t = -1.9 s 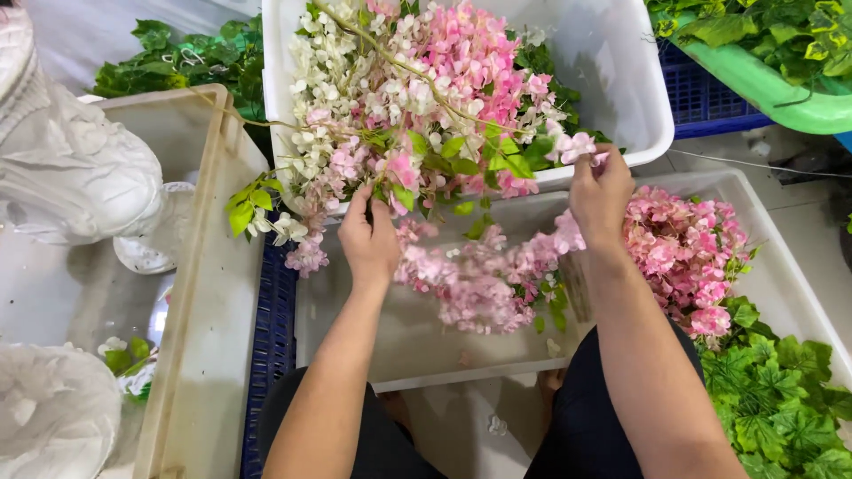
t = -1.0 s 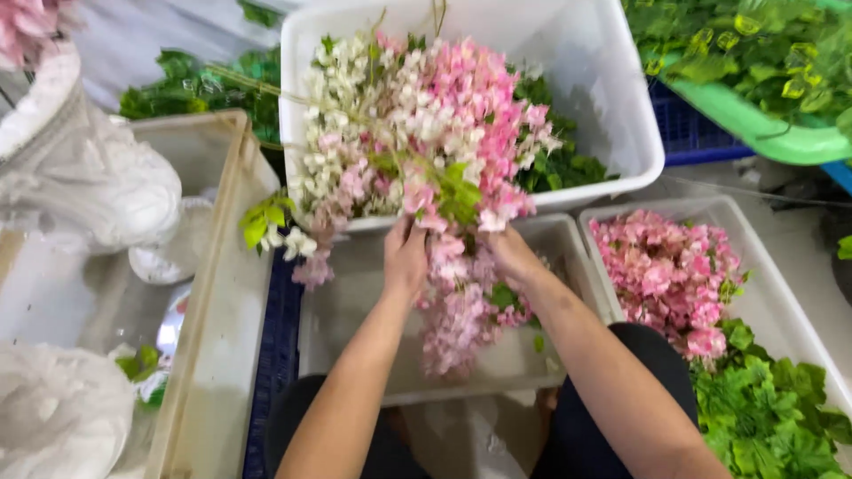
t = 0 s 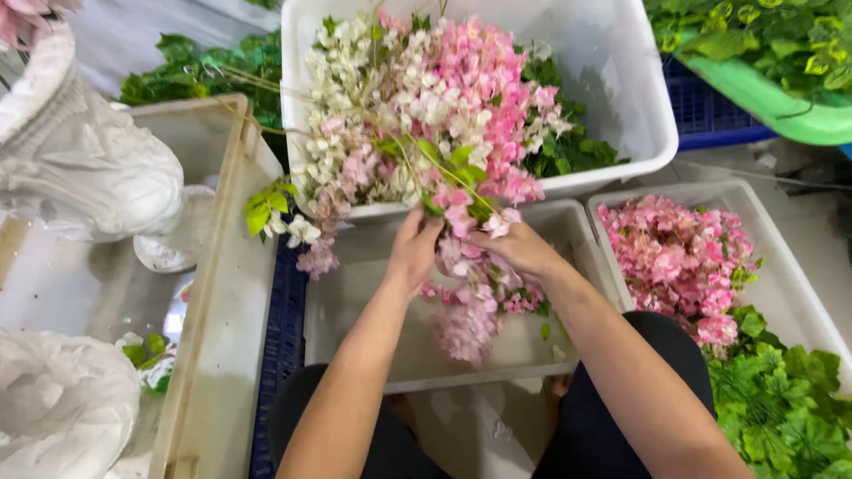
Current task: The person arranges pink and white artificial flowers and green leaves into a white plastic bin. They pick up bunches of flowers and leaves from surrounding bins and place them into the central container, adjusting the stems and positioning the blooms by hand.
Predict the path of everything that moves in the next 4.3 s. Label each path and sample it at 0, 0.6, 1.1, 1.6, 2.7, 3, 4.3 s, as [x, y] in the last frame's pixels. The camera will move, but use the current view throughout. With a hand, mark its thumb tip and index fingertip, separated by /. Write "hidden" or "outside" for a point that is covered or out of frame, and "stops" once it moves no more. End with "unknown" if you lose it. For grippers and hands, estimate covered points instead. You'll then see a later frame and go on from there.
pink flower sprig with green leaves: [463, 239] [490, 212] [485, 240] [476, 228] [453, 248] [449, 249] [461, 244]
left hand: [441, 218]/[441, 200] [384, 201]/[390, 189] [476, 268]/[467, 229] [471, 273]/[465, 221] [409, 208]/[425, 228] [446, 222]/[448, 243] [471, 255]/[468, 218]
right hand: [461, 244]/[464, 213] [549, 182]/[553, 167] [498, 192]/[500, 193] [513, 183]/[515, 192] [482, 227]/[488, 192] [466, 222]/[463, 198] [500, 191]/[505, 181]

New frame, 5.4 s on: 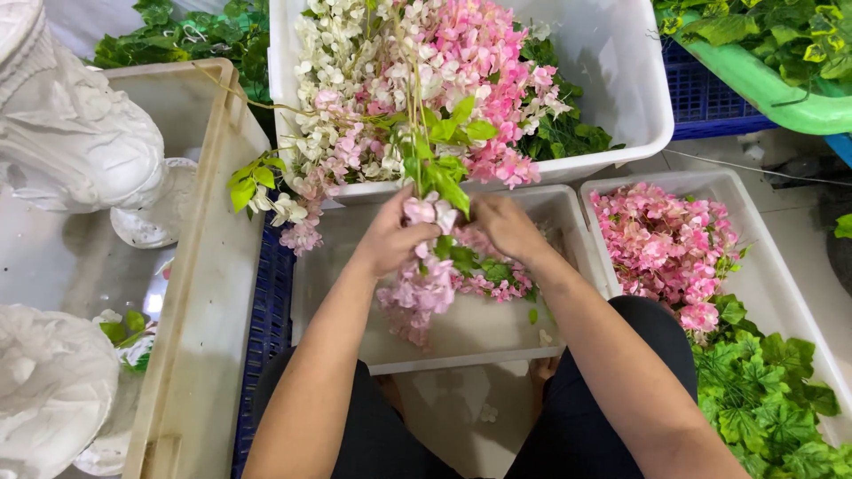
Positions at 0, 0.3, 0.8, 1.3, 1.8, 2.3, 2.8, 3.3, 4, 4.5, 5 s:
pink flower sprig with green leaves: [429, 220] [443, 228] [446, 225] [444, 193] [428, 168] [380, 200] [382, 197] [414, 187] [649, 192] [662, 228] [643, 232]
left hand: [439, 240]/[442, 195] [451, 251]/[453, 215] [447, 247]/[439, 159] [425, 227]/[411, 187] [406, 199]/[402, 176] [382, 190]/[386, 191] [354, 188]/[356, 186] [386, 193]/[379, 187] [609, 179]/[590, 165] [621, 219]/[618, 223] [623, 211]/[607, 216]
right hand: [474, 210]/[466, 228] [488, 215]/[472, 167] [494, 216]/[510, 206] [521, 190]/[521, 202] [511, 192]/[504, 200] [416, 281]/[433, 228] [460, 252]/[467, 213] [517, 215]/[503, 186] [754, 244]/[755, 198] [734, 251]/[749, 216] [673, 253]/[695, 222]

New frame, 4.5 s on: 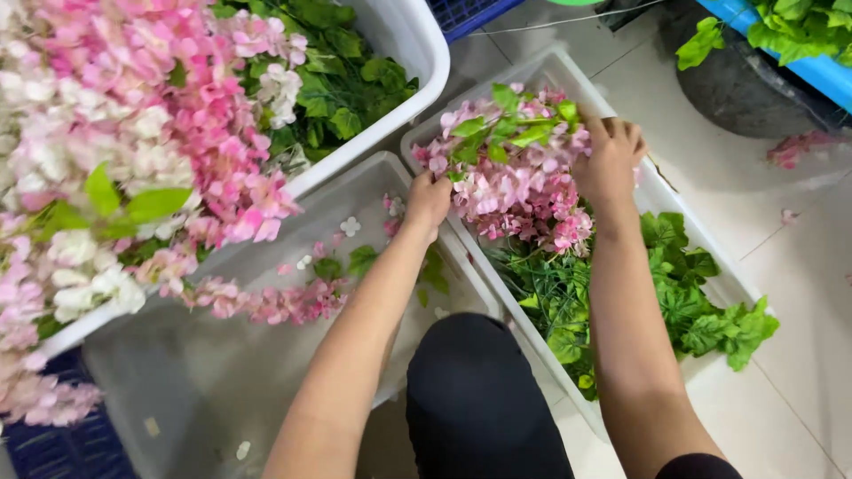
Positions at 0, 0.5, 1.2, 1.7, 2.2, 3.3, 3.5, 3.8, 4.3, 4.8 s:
white flower sprig with green leaves: [100, 180] [100, 180] [100, 180] [100, 180] [100, 180] [47, 123] [78, 140] [48, 159] [55, 229] [74, 257]
left hand: [451, 176]/[453, 176] [452, 161]/[442, 169] [481, 175]/[464, 171] [469, 177]/[457, 173] [469, 182]/[459, 150] [84, 164]/[43, 149] [101, 178]/[89, 171] [66, 223]/[54, 203] [86, 334]/[84, 319] [132, 327]/[149, 311]
right hand: [581, 157]/[581, 112] [530, 170]/[538, 127] [477, 196]/[492, 152] [477, 193]/[494, 152] [476, 184]/[491, 142] [123, 167]/[153, 161] [166, 202]/[164, 172] [157, 220]/[147, 191] [189, 351]/[187, 354] outside/[182, 435]

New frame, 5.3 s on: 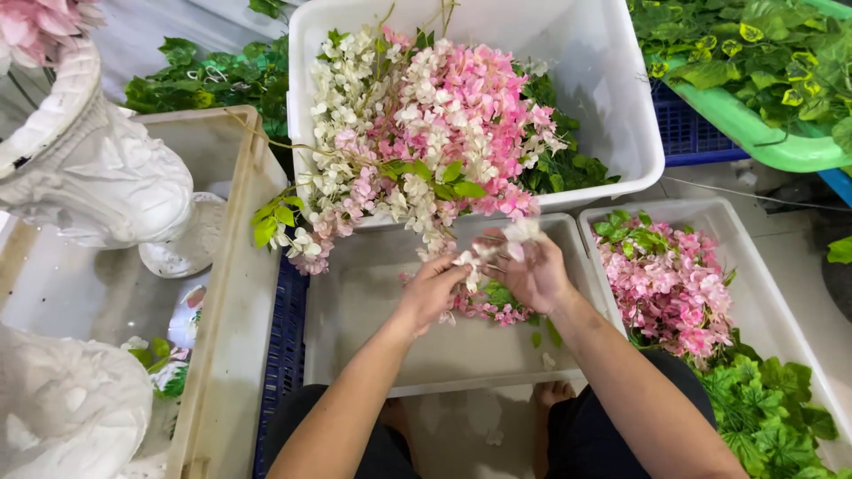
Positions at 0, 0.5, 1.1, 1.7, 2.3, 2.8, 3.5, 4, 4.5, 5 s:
white flower sprig with green leaves: [442, 180] [440, 195] [442, 188] [445, 186] [466, 188] [464, 186] [474, 195] [479, 187] [484, 178] [494, 183]
pale pink flower sprig with long stem: [335, 209] [335, 209] [335, 209] [335, 209] [335, 209] [355, 211] [364, 221] [408, 224] [423, 226] [432, 236]
left hand: [471, 265]/[476, 259] [502, 367]/[521, 364] [424, 226]/[425, 240] [472, 270]/[476, 263] [438, 228]/[426, 218] [395, 226]/[389, 223] [417, 226]/[417, 225] [451, 245]/[456, 241] [470, 269]/[471, 259] [437, 230]/[421, 221]
right hand: [528, 226]/[495, 230] [459, 282]/[450, 279] [445, 306]/[451, 319] [482, 226]/[471, 226] [478, 235]/[472, 229] [508, 206]/[508, 217] [501, 207]/[490, 219] [489, 230]/[482, 226] [484, 229]/[475, 209] [502, 213]/[489, 201]

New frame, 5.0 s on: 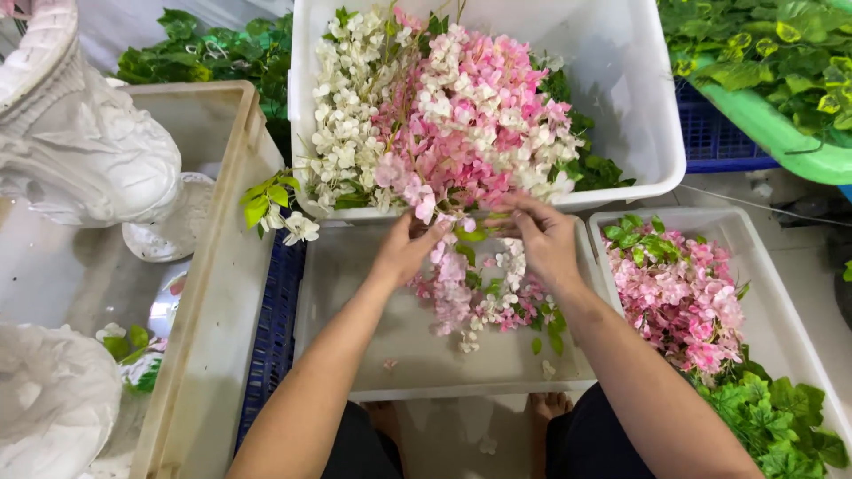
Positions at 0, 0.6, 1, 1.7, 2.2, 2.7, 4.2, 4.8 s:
pale pink flower sprig with long stem: [437, 233] [425, 225] [450, 226] [461, 221] [472, 229] [491, 258] [475, 295] [457, 284]
left hand: [443, 227]/[426, 216] [438, 223]/[420, 199] [460, 237]/[459, 225] [452, 229]/[446, 216] [468, 247]/[461, 230] [471, 275]/[477, 255] [472, 254]/[469, 240] [443, 224]/[446, 218]
right hand: [515, 212]/[503, 198] [496, 263]/[493, 243] [474, 228]/[474, 191] [481, 227]/[481, 244] [483, 227]/[485, 244] [509, 195]/[488, 210] [471, 236]/[481, 259] [476, 243]/[469, 238]

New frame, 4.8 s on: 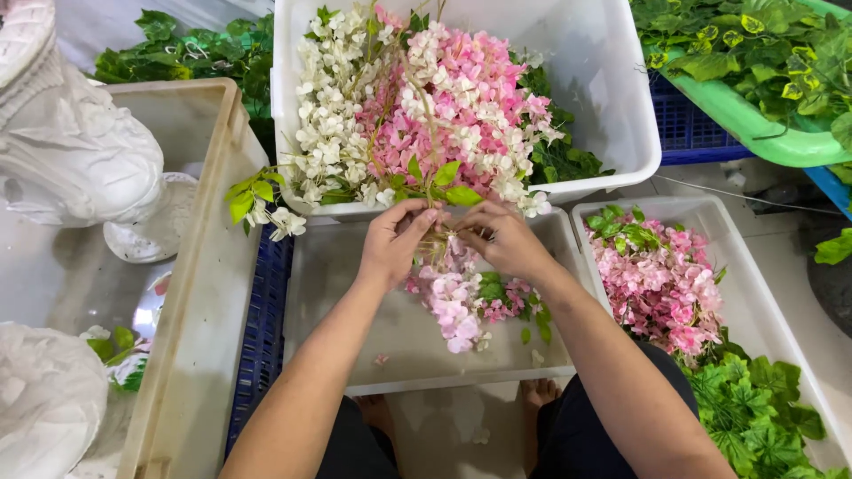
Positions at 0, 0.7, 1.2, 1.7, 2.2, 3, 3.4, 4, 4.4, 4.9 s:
white flower sprig with green leaves: [479, 170] [481, 171] [478, 170] [470, 167] [460, 173] [455, 176] [461, 176] [461, 179] [456, 193] [471, 208]
pale pink flower sprig with long stem: [446, 273] [447, 269] [444, 249] [447, 240] [453, 234] [421, 243] [423, 243] [426, 251] [418, 252] [409, 259]
left hand: [430, 214]/[433, 209] [427, 208]/[433, 201] [409, 203]/[414, 200] [361, 189]/[366, 185] [358, 185]/[369, 179] [396, 192]/[408, 184] [401, 198]/[414, 179] [411, 205]/[426, 201] [398, 197]/[410, 186] [383, 194]/[397, 183]
right hand: [463, 232]/[457, 228] [464, 227]/[462, 220] [466, 256]/[476, 244] [490, 225]/[492, 213] [537, 185]/[544, 173] [429, 287]/[421, 243] [435, 286]/[433, 266] [439, 294]/[446, 251] [450, 285]/[457, 267] [446, 317]/[461, 281]

